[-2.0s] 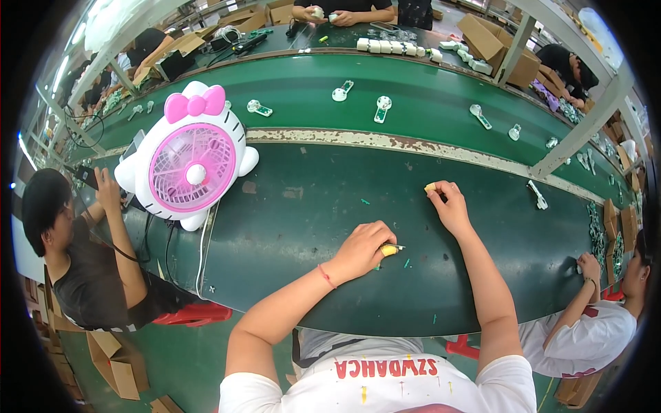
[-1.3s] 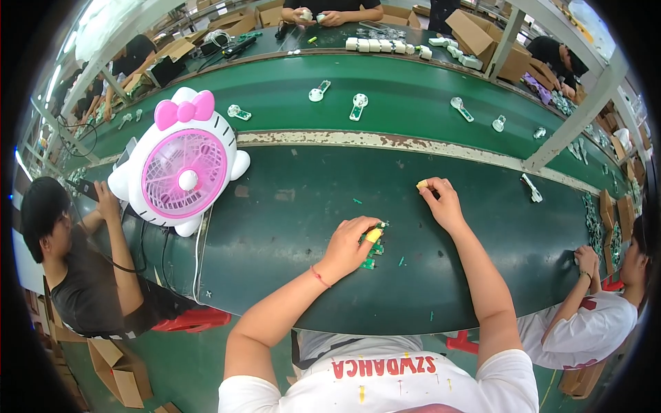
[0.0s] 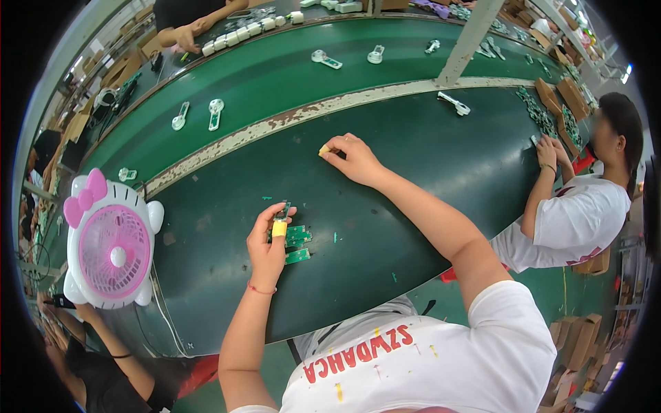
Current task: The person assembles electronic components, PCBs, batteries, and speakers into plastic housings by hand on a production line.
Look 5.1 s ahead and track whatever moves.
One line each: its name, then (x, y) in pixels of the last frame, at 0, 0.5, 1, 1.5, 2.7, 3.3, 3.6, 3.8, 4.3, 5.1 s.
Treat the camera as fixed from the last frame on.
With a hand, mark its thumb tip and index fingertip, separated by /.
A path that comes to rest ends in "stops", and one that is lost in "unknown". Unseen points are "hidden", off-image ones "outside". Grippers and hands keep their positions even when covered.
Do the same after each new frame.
green circuit board: (283, 212) (279, 209) (273, 226) (278, 229) (314, 207) (304, 204) (304, 205) (307, 209) (303, 219) (294, 241)
white plastic fan housing: (433, 46) (433, 46) (433, 46) (408, 27) (311, 265) (352, 265) (352, 262) (355, 259) (340, 279) (340, 264)
left hand: (282, 224)/(284, 205) (279, 222)/(270, 207) (277, 228)/(278, 219) (279, 233)/(278, 226) (324, 266)/(278, 236) (285, 220)/(289, 202) (285, 216)/(287, 206) (290, 217)/(291, 210) (317, 255)/(323, 235) (297, 250)/(295, 231)
right hand: (325, 157)/(327, 153) (326, 148)/(327, 146) (389, 74)/(395, 63) (409, 53)/(414, 50) (310, 262)/(301, 252) (330, 241)/(327, 237) (331, 244)/(333, 241) (333, 242)/(334, 239) (335, 259)/(334, 257) (326, 250)/(327, 252)

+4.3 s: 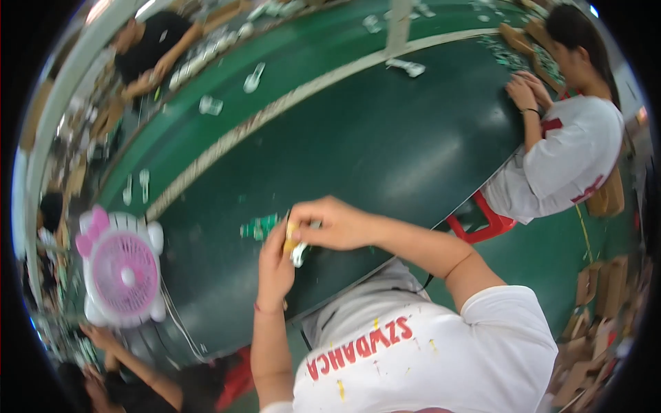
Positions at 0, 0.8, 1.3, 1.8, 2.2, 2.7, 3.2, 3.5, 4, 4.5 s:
green circuit board: (264, 205) (250, 223) (256, 234) hidden hidden hidden hidden hidden hidden hidden
white plastic fan housing: (299, 253) (251, 263) (246, 266) (242, 262) (248, 262) (285, 245) (340, 220) (364, 241) (363, 219) (352, 222)
left hand: (289, 237)/(292, 217) (258, 232)/(251, 215) (265, 234)/(252, 224) (268, 241)/(260, 223) (266, 255)/(266, 237) (270, 233)/(265, 218) (302, 228)/(304, 218) (305, 218)/(323, 222) (290, 216)/(297, 203) (309, 217)/(300, 195)
right hand: (295, 235)/(296, 234) (281, 227)/(285, 229) (280, 228)/(286, 226) (277, 223)/(284, 219) (280, 239)/(283, 236) (282, 234)/(284, 229) (308, 219)/(303, 212) (319, 248)/(319, 244) (325, 206)/(320, 204) (318, 214)/(296, 203)

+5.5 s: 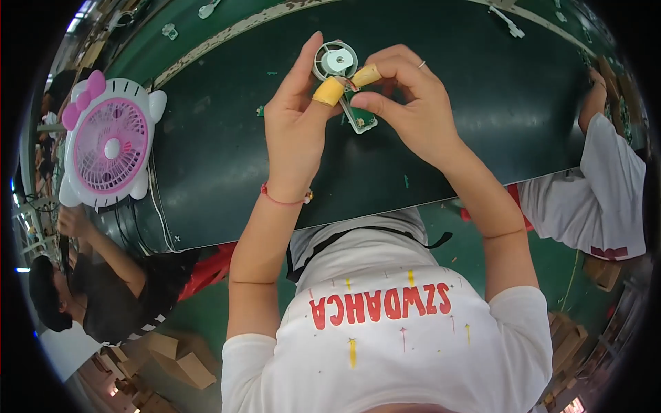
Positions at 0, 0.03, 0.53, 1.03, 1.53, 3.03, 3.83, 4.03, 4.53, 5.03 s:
green circuit board: (359, 112) (354, 111) (320, 97) hidden hidden (161, 11) stops
white plastic fan housing: (346, 88) (341, 88) (295, 64) (199, 73) outside (163, 4) stops
white plastic fan housing: outside outside outside outside outside outside (404, 1) (401, 24) stops
white plastic fan housing: hidden hidden outside outside outside outside outside (423, 8) stops
left hand: (330, 81)/(312, 35) (330, 80)/(312, 35) (318, 83)/(312, 50) (313, 95)/(276, 60) (305, 120)/(290, 82) (308, 135)/(314, 114) (309, 124)/(317, 102) (301, 117)/(310, 95) (287, 113)/(299, 96) (285, 105)/(297, 87)
right hand: (354, 103)/(357, 79) (352, 103)/(355, 80) (345, 111)/(345, 89) (325, 111)/(321, 113) outside/(297, 2) outside (419, 21)/(424, 12) (451, 36)/(465, 13) (475, 48)/(494, 29) (467, 38)/(470, 25)

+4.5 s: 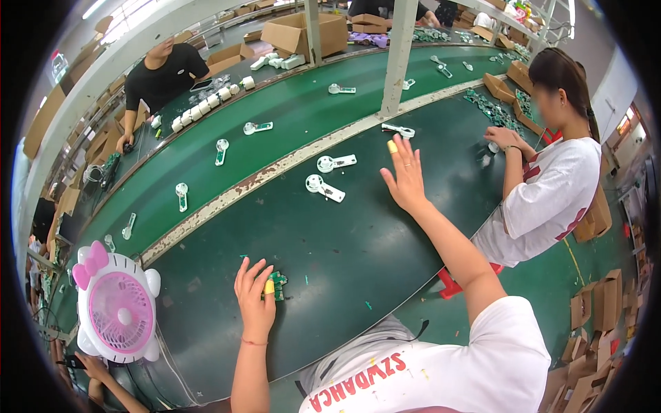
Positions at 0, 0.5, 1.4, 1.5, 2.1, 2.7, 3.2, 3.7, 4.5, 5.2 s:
white plastic fan housing: (324, 188) (324, 188) (312, 211) (307, 215) (304, 295) (314, 300) (310, 304) (313, 303) (331, 314) (346, 317)
left hand: (266, 284)/(270, 269) (262, 278)/(267, 263) (261, 282)/(267, 268) (262, 282)/(268, 269) (287, 300)/(283, 284) (290, 298)/(291, 287) (292, 298)/(288, 293) (282, 293)/(279, 280) (275, 287)/(281, 270) (299, 293)/(291, 286)
right hand: (381, 175)/(388, 150) (372, 169)/(372, 156) (307, 207)/(304, 203) (305, 212)/(300, 208) (293, 290)/(295, 296) (299, 295)/(296, 304) (296, 299)/(294, 305) (299, 301)/(281, 296) (314, 313)/(270, 285) (324, 321)/(278, 308)

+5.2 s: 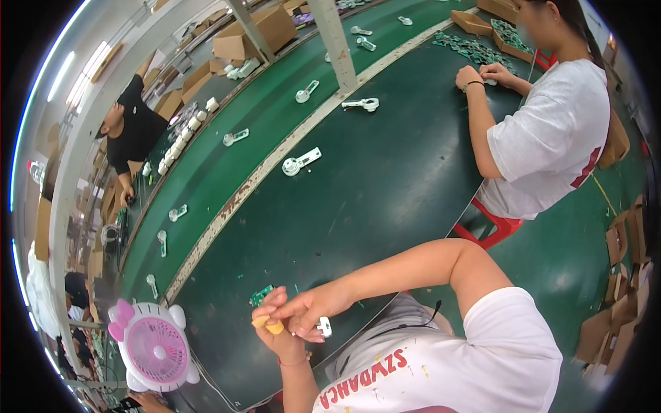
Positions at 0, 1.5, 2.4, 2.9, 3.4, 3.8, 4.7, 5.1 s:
white plastic fan housing: (323, 326) (335, 269) (331, 274) (289, 314) (286, 319) (299, 329) (285, 324) (288, 327)
green circuit board: hidden hidden (260, 297) (266, 305) (259, 304) (275, 317) (263, 307) (263, 304)
left hand: (273, 311)/(267, 304) (269, 237)/(270, 224) (258, 299)/(254, 293) (272, 313)/(255, 293) (262, 315)/(253, 302) (280, 324)/(273, 307) (264, 315)/(252, 300) (266, 325)/(257, 306)
right hand: (297, 335)/(260, 326) (322, 259)/(321, 263) (313, 267)/(317, 268) (268, 302)/(270, 304) (270, 307)/(273, 306) (287, 320)/(291, 319) (262, 312)/(271, 319) (265, 315)/(267, 322)

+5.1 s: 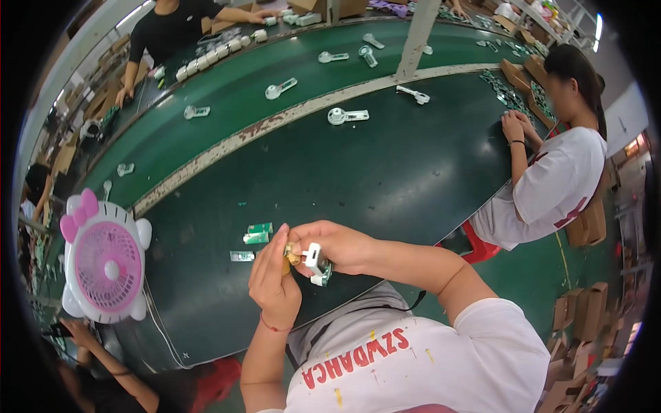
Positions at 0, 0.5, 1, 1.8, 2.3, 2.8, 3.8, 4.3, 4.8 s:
white plastic fan housing: (317, 264) (298, 263) (314, 269) (329, 266) (288, 238) (272, 248) (255, 225) (242, 109) (233, 100)
green circuit board: (288, 233) (280, 231) hidden hidden (315, 243) (301, 241) (275, 236) (247, 157) (233, 105)
left hand: (279, 261)/(285, 232) (287, 248)/(310, 252) (285, 249)/(302, 245) (309, 252)/(308, 234) (288, 229)/(263, 198) (282, 227)/(256, 196) (280, 216)/(238, 194) (277, 234)/(259, 207) (268, 236)/(261, 219)
right hand: (292, 245)/(291, 255) (297, 249)/(300, 245) (309, 263)/(304, 257) (310, 243)/(304, 238) (309, 233)/(298, 223) (299, 233)/(293, 216) (285, 234)/(286, 235) (252, 109)/(266, 113) (322, 63)/(322, 57)

